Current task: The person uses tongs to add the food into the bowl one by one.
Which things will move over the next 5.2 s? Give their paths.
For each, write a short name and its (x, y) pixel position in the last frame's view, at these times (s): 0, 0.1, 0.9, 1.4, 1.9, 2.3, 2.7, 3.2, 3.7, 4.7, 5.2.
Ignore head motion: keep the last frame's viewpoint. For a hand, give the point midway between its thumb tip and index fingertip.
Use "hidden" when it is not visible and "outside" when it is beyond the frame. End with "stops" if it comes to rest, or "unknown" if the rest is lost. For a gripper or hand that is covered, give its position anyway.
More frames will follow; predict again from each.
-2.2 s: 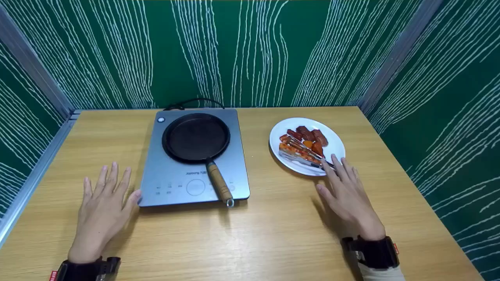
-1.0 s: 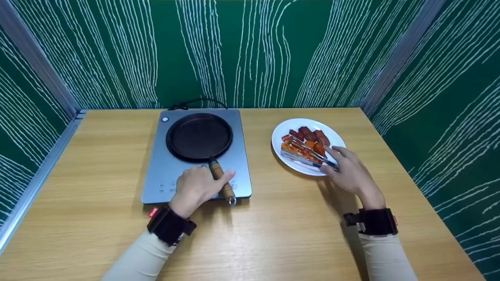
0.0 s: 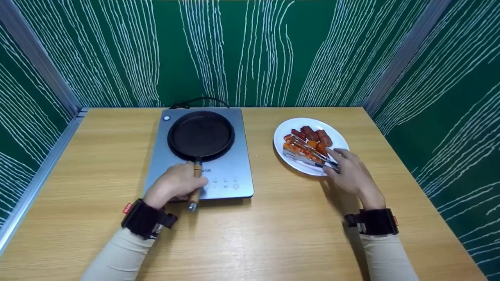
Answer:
metal tongs: (310, 155) (310, 155) (310, 155) (310, 154) (313, 149) (311, 155) (310, 157) (309, 156) (309, 155) (285, 135) (239, 127)
orange grilled chicken wing: (291, 148) (291, 148) (291, 148) (291, 148) (291, 148) (291, 148) (291, 148) (289, 149) (288, 147) (263, 127) (220, 121)
left hand: (210, 180) (203, 181) (180, 171) stops
right hand: (336, 157) (335, 157) (334, 158) (334, 159) (335, 156) (333, 160) (331, 161) (330, 160) (330, 160) (306, 143) (267, 132)

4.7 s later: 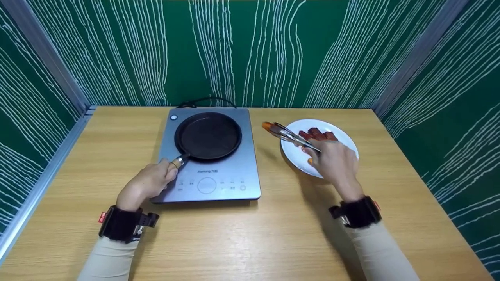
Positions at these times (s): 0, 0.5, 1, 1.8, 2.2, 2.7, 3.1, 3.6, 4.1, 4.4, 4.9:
metal tongs: (293, 137) (246, 127) (238, 127) (236, 128) (242, 125) (306, 130) (324, 140) (343, 160) (344, 163) (344, 164) (330, 161)
orange grilled chicken wing: (271, 128) (228, 122) (222, 121) stops
right hand: (315, 145) (275, 133) (263, 130) (260, 129) (267, 131) (325, 139) (347, 149) (363, 166) (364, 170) (364, 171) (354, 167)

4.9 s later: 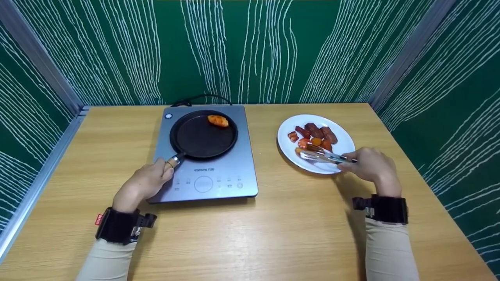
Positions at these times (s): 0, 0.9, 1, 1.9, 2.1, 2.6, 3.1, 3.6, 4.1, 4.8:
metal tongs: (327, 156) (322, 150) (322, 148) (266, 131) (247, 130) (223, 124) (214, 123) (213, 123) (219, 126) (259, 116)
orange grilled chicken wing: (305, 153) (298, 144) (298, 142) (242, 124) (223, 123) (203, 118) (198, 120) stops
right hand: (350, 161) (345, 154) (346, 153) (290, 139) (276, 138) (251, 128) (241, 125) (240, 125) (244, 129) (280, 123)

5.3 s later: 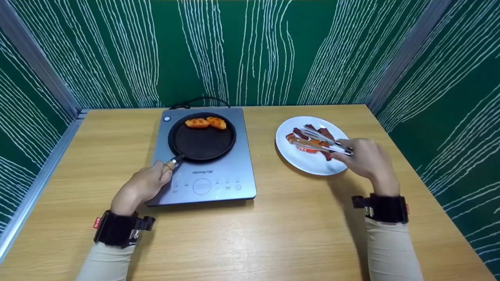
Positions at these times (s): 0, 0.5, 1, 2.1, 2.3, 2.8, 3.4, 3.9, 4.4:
metal tongs: (322, 142) (327, 149) (326, 153) (325, 149) (325, 146) (310, 141) (267, 142) (224, 136) (206, 132)
red and white shrimp: (306, 148) (306, 148) (304, 146) (303, 143) (300, 140) (285, 134) (243, 133) (201, 131) (185, 130)
right hand: (342, 149) (350, 153) (349, 156) (349, 155) (348, 153) (334, 148) (293, 149) (250, 140) (232, 134)

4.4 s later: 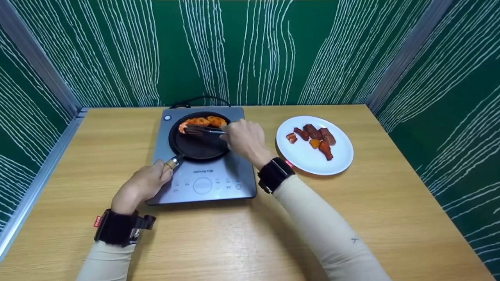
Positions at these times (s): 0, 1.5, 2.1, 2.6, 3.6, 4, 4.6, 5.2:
metal tongs: (206, 131) (302, 127) (307, 138) stops
right hand: (232, 133) (321, 135) (328, 146) stops

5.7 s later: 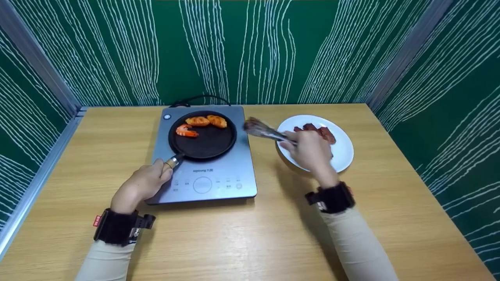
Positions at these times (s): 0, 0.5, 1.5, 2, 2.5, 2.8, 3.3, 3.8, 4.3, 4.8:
metal tongs: (268, 132) (227, 129) (217, 130) (231, 121) (304, 117) (318, 129) (317, 136) (314, 137) (309, 135) (310, 136)
small pork belly cube: (251, 125) (212, 126) (201, 129) stops
right hand: (291, 140) (254, 136) (244, 134) (255, 126) (323, 126) (341, 137) (343, 144) (339, 144) (333, 142) (332, 143)

